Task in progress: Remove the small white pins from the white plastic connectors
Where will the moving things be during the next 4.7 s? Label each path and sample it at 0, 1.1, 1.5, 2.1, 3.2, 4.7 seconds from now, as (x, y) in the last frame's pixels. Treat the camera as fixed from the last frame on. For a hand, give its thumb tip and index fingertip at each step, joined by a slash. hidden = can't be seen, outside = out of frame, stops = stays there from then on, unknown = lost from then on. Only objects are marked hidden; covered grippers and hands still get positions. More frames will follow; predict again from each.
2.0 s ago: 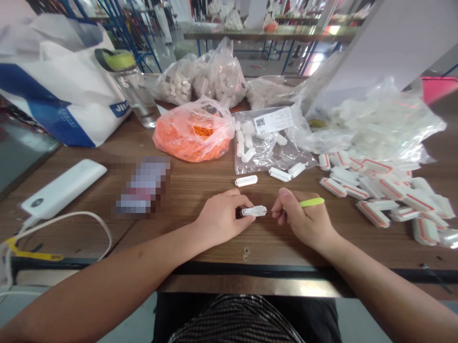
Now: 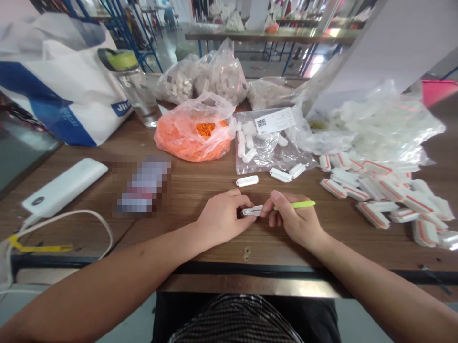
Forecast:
white plastic connector: (253, 211) (253, 211) (254, 212) (252, 209) (252, 211) (252, 199)
yellow-green handled pick tool: (293, 206) (298, 205) (311, 198) (323, 223) hidden (350, 235)
bunch of orange plastic rings: hidden hidden hidden hidden (207, 123) (359, 215)
left hand: (254, 216)/(254, 211) (253, 216)/(254, 211) (253, 216)/(254, 211) (255, 213)/(257, 208) (252, 215)/(255, 209) (256, 205)/(257, 199)
right hand: (272, 193)/(263, 214) (274, 189)/(269, 213) (284, 182)/(276, 204) (329, 213)/(306, 204) (208, 129)/(204, 130) (358, 219)/(357, 213)

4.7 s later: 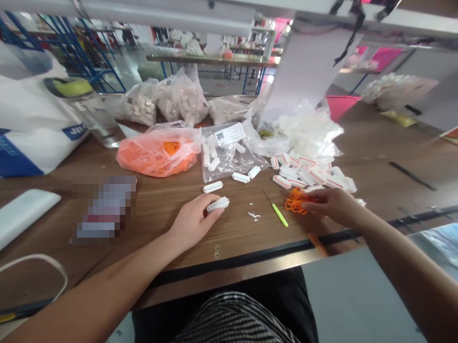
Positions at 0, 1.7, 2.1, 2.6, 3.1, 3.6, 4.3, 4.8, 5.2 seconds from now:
orange plastic ring: hidden hidden hidden (232, 203) (229, 206) (224, 201) (223, 202) (222, 201) (227, 205)

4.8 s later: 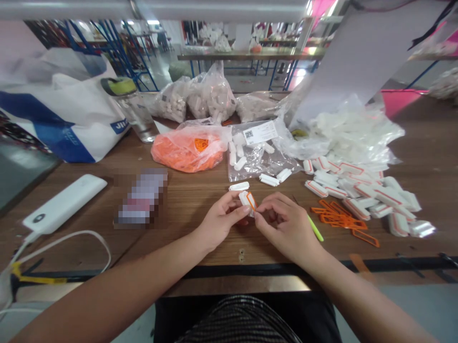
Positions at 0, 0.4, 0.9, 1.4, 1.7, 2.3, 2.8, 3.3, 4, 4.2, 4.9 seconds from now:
left hand: (253, 207)/(251, 198) (258, 214)/(255, 205) (259, 216)/(257, 207) (255, 210)/(252, 199) (252, 207)/(250, 197) (250, 205)/(249, 194) (252, 205)/(252, 192) (251, 209)/(252, 191) (253, 214)/(250, 195) (253, 214)/(250, 194) (251, 221)/(254, 192)
right hand: (257, 212)/(257, 218) (258, 207)/(255, 205) (254, 209)/(255, 209) (257, 209)/(255, 207) (257, 210)/(257, 213) (258, 217)/(255, 219) (256, 214)/(255, 212) (253, 212)/(252, 208) (252, 212)/(250, 209) (252, 213)/(249, 208) (254, 210)/(251, 218)

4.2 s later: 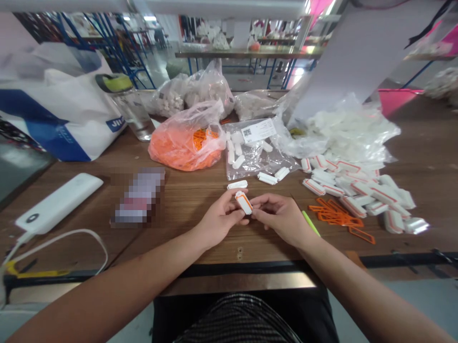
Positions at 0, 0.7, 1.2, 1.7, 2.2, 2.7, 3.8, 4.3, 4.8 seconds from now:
white plastic connector: (244, 203) (247, 207) (248, 211) (247, 219) (251, 205) (333, 161) hidden hidden hidden
orange plastic ring: (245, 203) (247, 208) (248, 210) (247, 217) (250, 205) (333, 161) hidden hidden hidden
white plastic connector: (281, 173) (281, 173) (281, 173) (281, 173) (281, 173) (281, 173) (258, 221) (257, 218) (245, 223)
left hand: (251, 212)/(248, 193) (249, 220)/(252, 191) (244, 208)/(255, 196) (247, 208)/(257, 211) (246, 202)/(248, 198) (251, 212)/(253, 206) (253, 226)/(259, 212) (256, 223)/(257, 213) (240, 227)/(241, 223)
right hand: (250, 211)/(247, 207) (253, 209)/(249, 216) (253, 210)/(247, 216) (251, 209)/(255, 221) (247, 213)/(241, 204) (320, 163)/(318, 158) (262, 221)/(244, 195) (261, 213)/(245, 196) (285, 209)/(280, 211)

